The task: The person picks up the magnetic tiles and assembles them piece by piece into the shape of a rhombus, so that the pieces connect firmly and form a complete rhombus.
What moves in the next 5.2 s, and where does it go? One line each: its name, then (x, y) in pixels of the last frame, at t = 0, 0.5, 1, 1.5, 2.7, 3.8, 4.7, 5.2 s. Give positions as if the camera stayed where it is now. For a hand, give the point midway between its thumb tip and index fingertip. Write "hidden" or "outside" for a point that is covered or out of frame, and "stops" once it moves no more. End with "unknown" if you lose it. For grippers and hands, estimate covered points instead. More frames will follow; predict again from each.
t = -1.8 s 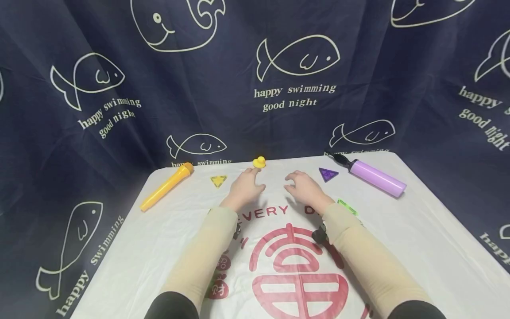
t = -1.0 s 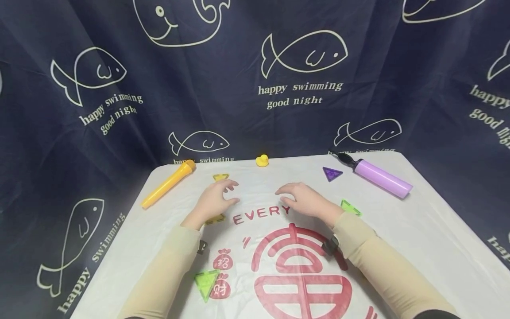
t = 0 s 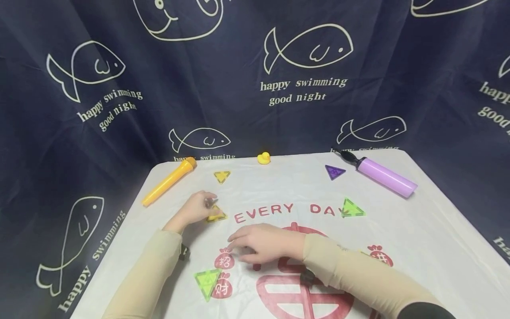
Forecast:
yellow triangular magnetic tile: (217, 214) (217, 213) (217, 212) (217, 213) (220, 212) (245, 203) (255, 202) (257, 201)
green triangular magnetic tile: (207, 283) (206, 284) (205, 285) (213, 277) (262, 225) (267, 211) (266, 207) (266, 207)
left hand: (223, 205) (223, 209) (223, 212) (223, 213) (223, 213) (244, 203) (254, 202) (258, 203)
right hand: (239, 256) (223, 284) (222, 292) (232, 282) (273, 236) (274, 213) (273, 206) (272, 206)

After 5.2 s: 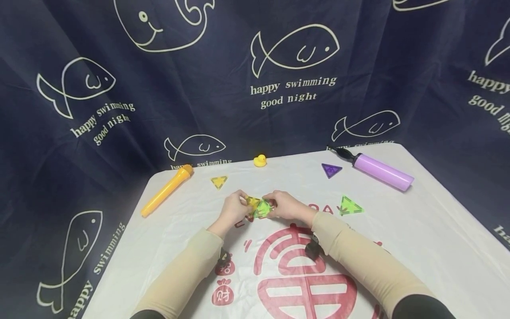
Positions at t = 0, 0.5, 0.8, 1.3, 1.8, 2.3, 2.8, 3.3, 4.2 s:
yellow triangular magnetic tile: (253, 204) (255, 202) (256, 203) (256, 204) (254, 204) (253, 203) (252, 202) (253, 201) (257, 192)
yellow triangular magnetic tile: (218, 182) (218, 182) (218, 182) (218, 182) (218, 182) (218, 182) (219, 180) (218, 182) (226, 197)
left hand: (255, 206) (256, 206) (257, 207) (257, 209) (230, 200) (217, 191) (218, 181) (219, 185) (226, 199)

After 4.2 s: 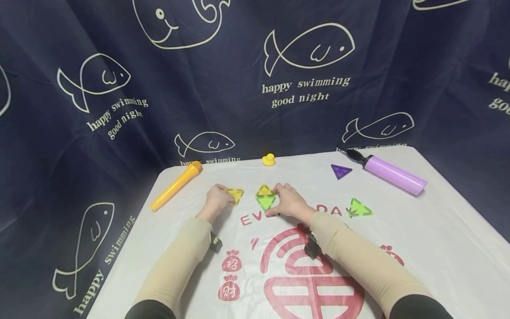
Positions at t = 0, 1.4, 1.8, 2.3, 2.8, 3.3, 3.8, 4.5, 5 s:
yellow triangular magnetic tile: (265, 191) (266, 192) (267, 192) (267, 191) (267, 197) (266, 197) (266, 198) (257, 197) (256, 197)
yellow triangular magnetic tile: (235, 195) (252, 201) (254, 200) (257, 199) (260, 199) (260, 198) (260, 200) (253, 200) (251, 201)
left hand: (235, 197) (253, 202) (258, 201) (262, 201) (263, 202) (263, 200) (267, 199) (261, 202) (260, 203)
right hand: (273, 204) (276, 205) (276, 205) (275, 204) (275, 204) (277, 204) (292, 206) (317, 212) (350, 212)

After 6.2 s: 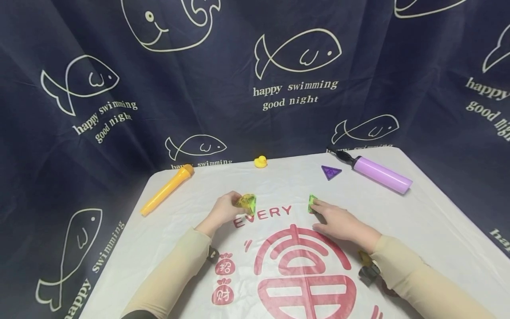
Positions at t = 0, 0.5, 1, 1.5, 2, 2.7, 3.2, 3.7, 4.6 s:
green triangular magnetic tile: (313, 204) (297, 204) (301, 205) (301, 205) (302, 204) (302, 206) (302, 207) (301, 207) hidden
yellow triangular magnetic tile: (366, 259) (366, 259) (366, 259) (366, 259) (370, 260) (362, 251) (341, 226) (322, 203) (310, 197)
left hand: (249, 205) (248, 206) (245, 229) (295, 232) (305, 222) unknown
right hand: (317, 216) (302, 217) (322, 213) (356, 246) (370, 263) (369, 257) (348, 231) (329, 207) (318, 197)

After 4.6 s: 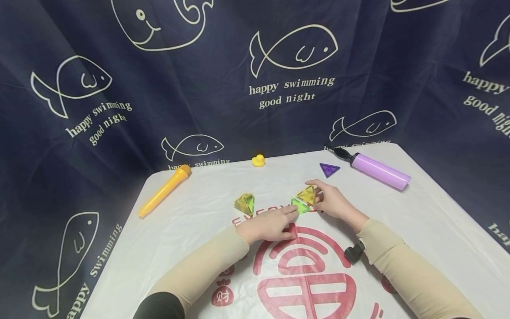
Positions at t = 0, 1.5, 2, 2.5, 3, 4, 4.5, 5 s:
purple triangular magnetic tile: (329, 169) (329, 169) (329, 169) (326, 169) (328, 172) (329, 197) stops
right hand: (316, 195) (316, 195) (326, 186) (328, 175) (330, 180) (332, 209) (336, 197) (337, 199)

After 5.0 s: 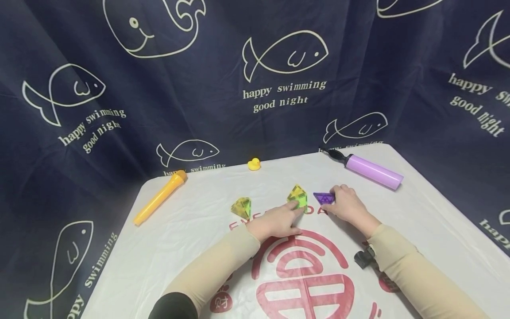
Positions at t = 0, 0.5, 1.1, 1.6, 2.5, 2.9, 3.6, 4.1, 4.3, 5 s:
purple triangular magnetic tile: (324, 198) (320, 197) (315, 201) (314, 200) (307, 197) stops
right hand: (332, 200) (328, 198) (320, 200) (318, 199) (312, 195) (311, 195) (310, 196) (309, 200) stops

